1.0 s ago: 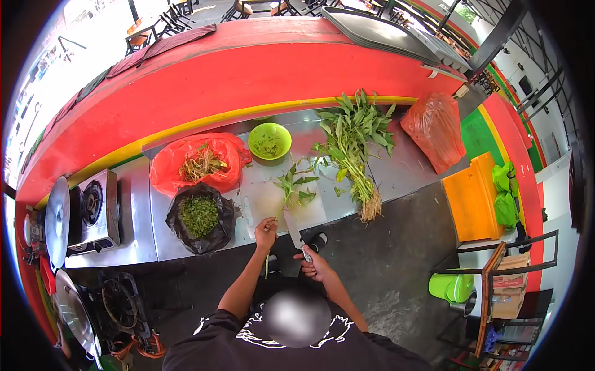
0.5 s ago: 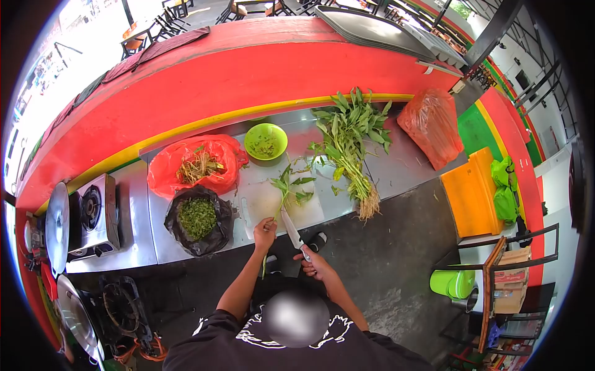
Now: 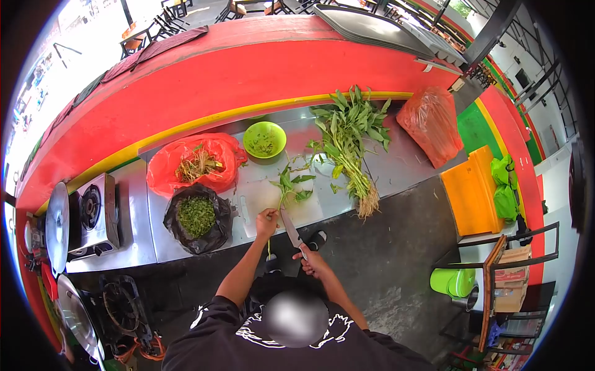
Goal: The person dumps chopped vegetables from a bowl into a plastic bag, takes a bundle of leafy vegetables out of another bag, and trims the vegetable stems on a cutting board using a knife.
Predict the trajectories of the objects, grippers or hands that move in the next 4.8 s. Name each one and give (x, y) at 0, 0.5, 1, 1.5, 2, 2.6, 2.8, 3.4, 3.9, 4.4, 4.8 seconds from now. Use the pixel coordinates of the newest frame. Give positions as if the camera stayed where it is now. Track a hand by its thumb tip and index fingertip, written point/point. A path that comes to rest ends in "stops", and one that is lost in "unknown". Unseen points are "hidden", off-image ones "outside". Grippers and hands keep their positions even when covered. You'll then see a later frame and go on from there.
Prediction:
kitchen knife: (293, 235) (294, 236) (293, 237) (294, 235) (293, 231) (292, 228) (293, 228) (289, 223) (320, 218) (318, 223) (312, 215)
left hand: (276, 211)/(277, 209) (278, 210)/(277, 207) (279, 208)/(278, 206) (271, 207)/(270, 204) (274, 212)/(273, 210) (274, 213)/(274, 210) (274, 212)/(273, 208) (276, 216)/(274, 212) (278, 205)/(274, 198) (276, 185)/(277, 185) (275, 200)/(273, 199)
right hand: (302, 241)/(295, 256) (303, 242)/(296, 257) (302, 242)/(295, 256) (305, 245)/(298, 258) (304, 243)/(302, 253) (301, 242)/(308, 249) (301, 242)/(309, 248) (298, 235)/(306, 242) (326, 238)/(322, 243) (323, 240)/(320, 246) (317, 228)/(316, 234)

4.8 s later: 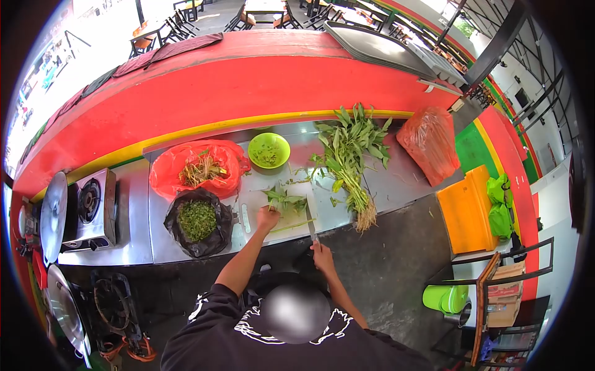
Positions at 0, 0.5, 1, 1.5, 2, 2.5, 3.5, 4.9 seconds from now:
kitchen knife: (311, 226) (319, 228) (315, 230) (312, 227) (288, 226) (293, 223) (293, 221) (322, 217)
long water spinach stem: (272, 229) (275, 226) (274, 226) (277, 232) (255, 228) (244, 237) (296, 208) (295, 200)
small bunch of green leaves: (284, 199) (287, 195) (288, 196) (290, 197) (276, 196) (265, 200) stops
left hand: (276, 210)/(274, 209) (275, 198)/(278, 193) (278, 206)/(277, 208) (282, 204)/(279, 207) (259, 216)/(256, 215) (249, 226)/(252, 226) (301, 203)/(309, 212) (303, 225)/(302, 231)
right hand: (316, 239)/(314, 245) (325, 242)/(318, 249) (322, 245)/(318, 251) (314, 243)/(314, 246) (293, 238)/(294, 242) (297, 235)/(299, 238) (291, 249)/(294, 244) (312, 241)/(311, 244)

